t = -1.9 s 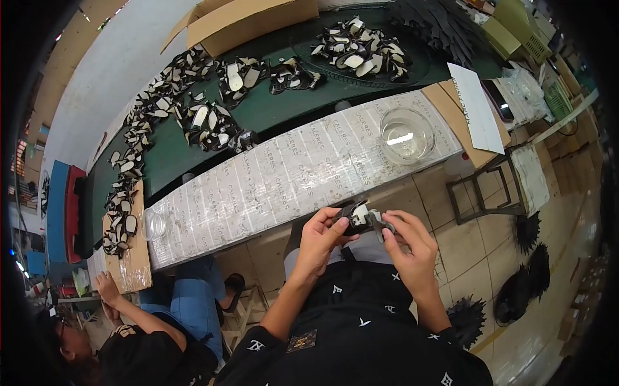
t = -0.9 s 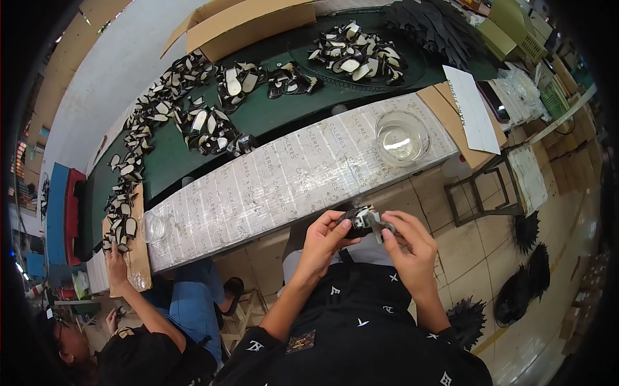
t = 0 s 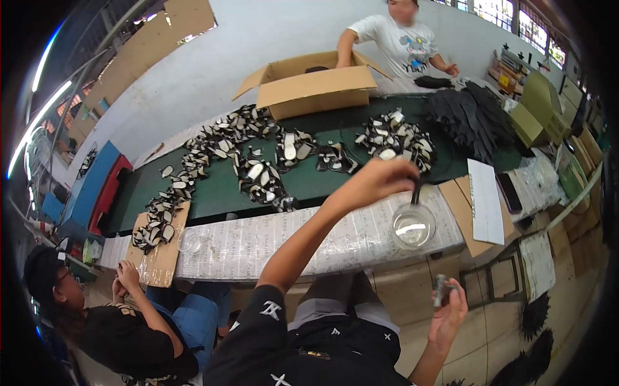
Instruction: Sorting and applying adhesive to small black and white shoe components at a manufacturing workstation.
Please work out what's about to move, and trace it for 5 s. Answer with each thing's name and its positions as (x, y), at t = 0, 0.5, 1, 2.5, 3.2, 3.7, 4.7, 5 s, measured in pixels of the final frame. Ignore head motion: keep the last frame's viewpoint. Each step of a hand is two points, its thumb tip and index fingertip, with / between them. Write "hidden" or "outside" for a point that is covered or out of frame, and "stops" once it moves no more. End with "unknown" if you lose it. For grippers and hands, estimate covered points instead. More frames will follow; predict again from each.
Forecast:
small gray metal hand tool: (441, 290) (461, 287) (435, 279) (399, 277) (364, 269) (379, 276) (377, 264) (388, 268)
black and white curved component: hidden hidden (268, 184) (346, 254) (353, 260) (358, 264) (362, 269) (363, 268)
left hand: (412, 190)/(415, 178) (280, 193)/(269, 186) (272, 185)/(272, 181) (338, 260)/(342, 249) (346, 265)/(352, 260) (350, 267)/(356, 264) (354, 273)/(359, 269) (353, 272)/(358, 269)
right hand: (456, 291)/(453, 279) (476, 287)/(472, 277) (454, 280)/(452, 269) (416, 278)/(414, 268) (371, 276)/(372, 263) (392, 274)/(386, 264) (382, 276)/(384, 262) (393, 275)/(397, 262)

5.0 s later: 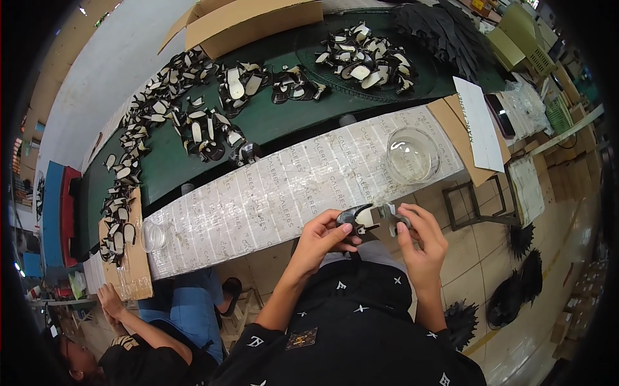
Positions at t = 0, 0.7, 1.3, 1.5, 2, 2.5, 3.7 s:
small gray metal hand tool: (394, 218) (375, 227) (397, 219) (386, 226) (385, 221) (382, 216) (426, 218)
black and white curved component: (359, 219) (353, 217) (357, 219) (357, 220) (361, 221) (362, 223) (322, 242)
left hand: (348, 227)/(352, 220) (344, 220)/(351, 219) (342, 218)/(349, 221) (343, 219)/(350, 222) (350, 227)/(352, 224) (353, 229)/(354, 227) (321, 249)/(334, 232)
right hand: (401, 226)/(403, 210) (385, 232)/(386, 216) (406, 226)/(410, 211) (397, 232)/(400, 216) (396, 230)/(396, 215) (389, 227)/(389, 211) (441, 222)/(439, 209)

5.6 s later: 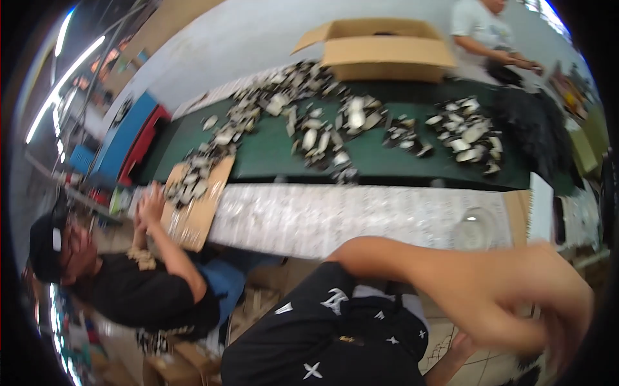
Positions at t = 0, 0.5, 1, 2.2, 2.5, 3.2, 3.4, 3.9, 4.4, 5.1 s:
small gray metal hand tool: hidden hidden hidden (450, 285) (418, 237) (420, 238) (432, 242) (439, 241) (444, 240) (439, 232)

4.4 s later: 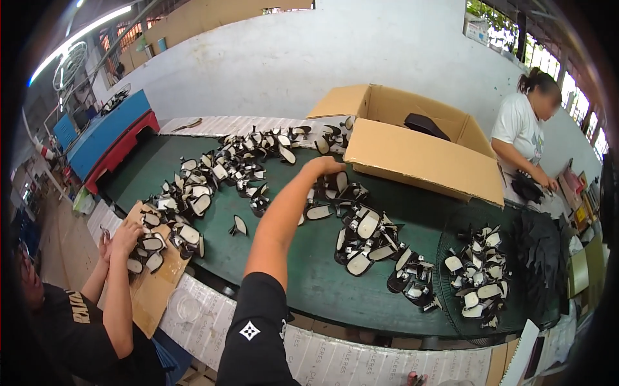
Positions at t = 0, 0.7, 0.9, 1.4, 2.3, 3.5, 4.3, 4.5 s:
small gray metal hand tool: (419, 380) (416, 379) (415, 378) (413, 377) (426, 361) hidden hidden (424, 375)
left hand: (343, 164)/(333, 169) (338, 137)/(336, 127) (348, 154)/(343, 152) (352, 199)/(343, 201) outside (354, 144)/(349, 139) (333, 154)/(333, 155) (343, 187)/(343, 181)
right hand: (427, 384)/(413, 378) outside outside (422, 380)/(421, 372) (430, 365)/(427, 353) (430, 362)/(420, 357) (425, 372)/(412, 366) (434, 380)/(426, 370)

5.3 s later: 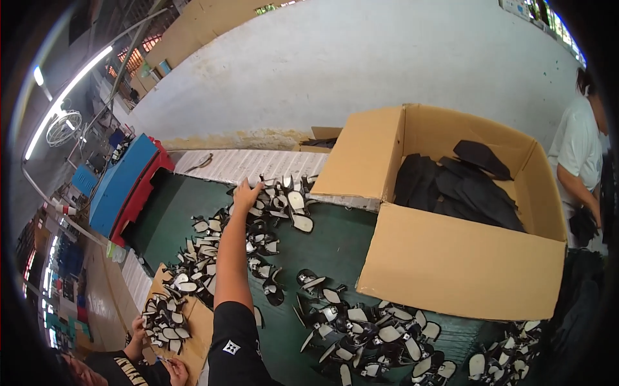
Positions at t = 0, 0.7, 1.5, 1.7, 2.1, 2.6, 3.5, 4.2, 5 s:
black and white curved component: hidden hidden hidden hidden hidden (270, 331) outside outside outside
left hand: (259, 184)/(245, 176) (309, 227)/(311, 223) (303, 273)/(310, 270) (289, 262)/(294, 258) (289, 276)/(290, 271) (273, 335)/(271, 333) outside outside outside

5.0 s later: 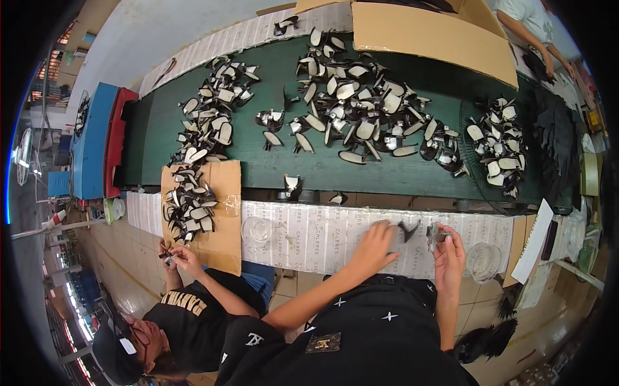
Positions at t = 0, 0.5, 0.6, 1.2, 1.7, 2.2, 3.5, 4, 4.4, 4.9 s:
small gray metal hand tool: (435, 237) (456, 239) (455, 240) (446, 240) (435, 263) (404, 274) (413, 274) (431, 261) (423, 278) (418, 281)
black and white curved component: (408, 231) (424, 218) (425, 220) (402, 242) (401, 238) (381, 253) (392, 257) (399, 256) (393, 256) (394, 259)
left hand: (399, 253)/(392, 227) (420, 225)/(420, 209) (417, 226)/(418, 214) (398, 246)/(405, 233) (391, 251)/(392, 227) (375, 265)/(380, 248) (387, 268)/(393, 252) (390, 267)/(395, 250) (379, 260)/(389, 250) (383, 262)/(390, 256)
right hand: (449, 237)/(446, 226) (469, 242)/(467, 229) (468, 245)/(467, 232) (460, 245)/(458, 232) (452, 266)/(449, 251) (414, 283)/(418, 274) (416, 281)/(419, 271) (431, 272)/(437, 264) (431, 282)/(438, 269) (421, 285)/(427, 273)

